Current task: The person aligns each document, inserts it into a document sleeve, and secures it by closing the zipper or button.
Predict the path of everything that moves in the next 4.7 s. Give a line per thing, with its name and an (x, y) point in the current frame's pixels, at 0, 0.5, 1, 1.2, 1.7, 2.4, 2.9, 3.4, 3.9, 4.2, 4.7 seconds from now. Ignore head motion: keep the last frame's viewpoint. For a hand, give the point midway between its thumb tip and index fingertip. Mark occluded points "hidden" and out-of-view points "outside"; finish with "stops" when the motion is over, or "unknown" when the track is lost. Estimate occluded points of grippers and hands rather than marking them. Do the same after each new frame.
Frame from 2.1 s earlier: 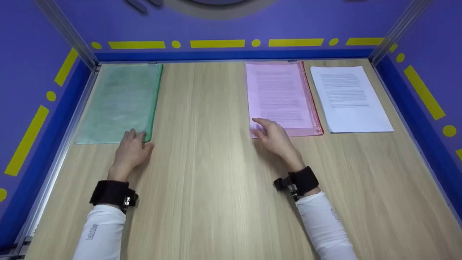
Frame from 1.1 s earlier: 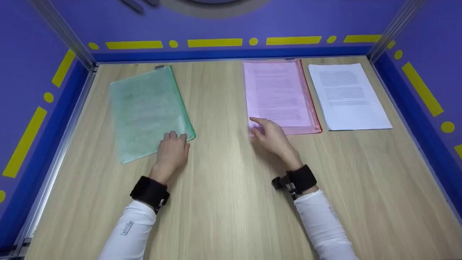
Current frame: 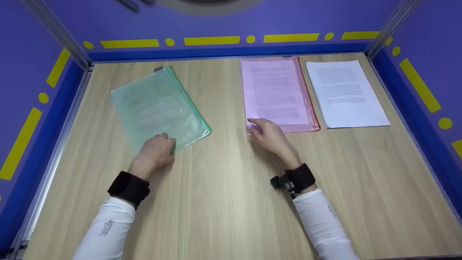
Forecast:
green mesh zipper sleeve: (159, 112) (159, 111) (165, 109) (169, 109) (185, 114) (195, 119) (208, 128) (219, 136) (223, 145) (227, 147) (231, 148)
left hand: (172, 154) (172, 151) (185, 142) (192, 137) (216, 141) (232, 149) (205, 136) (180, 127) (185, 125) stops
right hand: (251, 127) (250, 128) (241, 129) (240, 127) (235, 119) (239, 121) (248, 122) (256, 118) (258, 122) (260, 122) (262, 122)

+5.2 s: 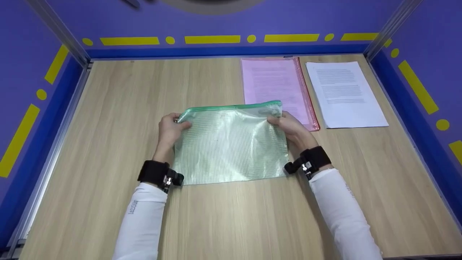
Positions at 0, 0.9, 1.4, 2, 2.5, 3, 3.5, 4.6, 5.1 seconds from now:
green mesh zipper sleeve: (230, 143) (230, 136) (229, 126) (225, 120) (227, 121) stops
left hand: (190, 122) (190, 116) (189, 105) (201, 106) (215, 114) (222, 123) (221, 127) (218, 126) (218, 126)
right hand: (267, 121) (273, 119) (281, 110) (256, 119) (242, 127) (236, 125) (228, 133) (230, 133) (230, 137)

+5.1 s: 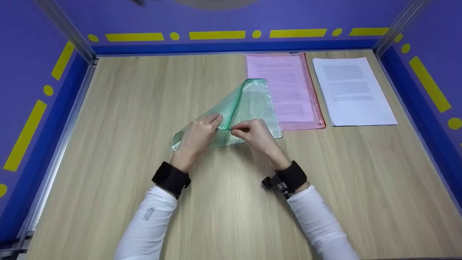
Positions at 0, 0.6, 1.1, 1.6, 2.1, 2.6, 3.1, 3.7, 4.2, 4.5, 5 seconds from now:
green mesh zipper sleeve: (233, 117) (233, 117) (233, 116) (232, 117) (233, 117) (235, 118) (238, 118) (239, 119) (240, 121) (240, 123) (242, 128)
left hand: (222, 123) (223, 124) (225, 123) (224, 123) (223, 121) (221, 118) (224, 116) (221, 116) (213, 115) (208, 114) (204, 113)
right hand: (233, 134) (237, 125) (243, 118) (244, 114) (247, 111) (250, 107) (252, 101) (259, 98) (265, 97) (268, 97) (279, 97)

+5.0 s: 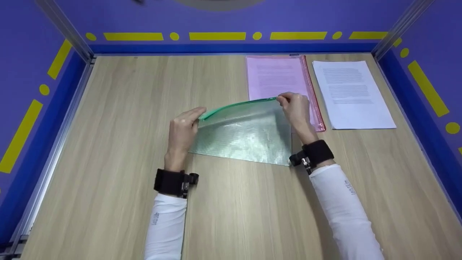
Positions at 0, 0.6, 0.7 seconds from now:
right hand: (280, 100) (291, 100) (296, 101)

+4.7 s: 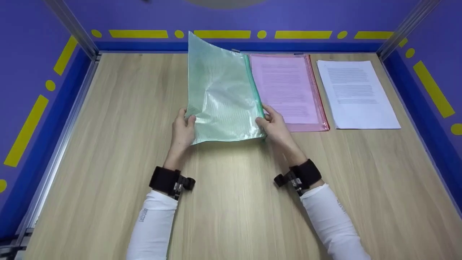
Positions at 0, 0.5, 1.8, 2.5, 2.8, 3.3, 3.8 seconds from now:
green mesh zipper sleeve: (222, 95) (215, 103) (208, 103) (198, 98) stops
left hand: (197, 115) (189, 118) (208, 139) (201, 131) stops
right hand: (261, 112) (250, 122) (238, 149) (226, 143) (229, 138) (266, 125) (318, 105)

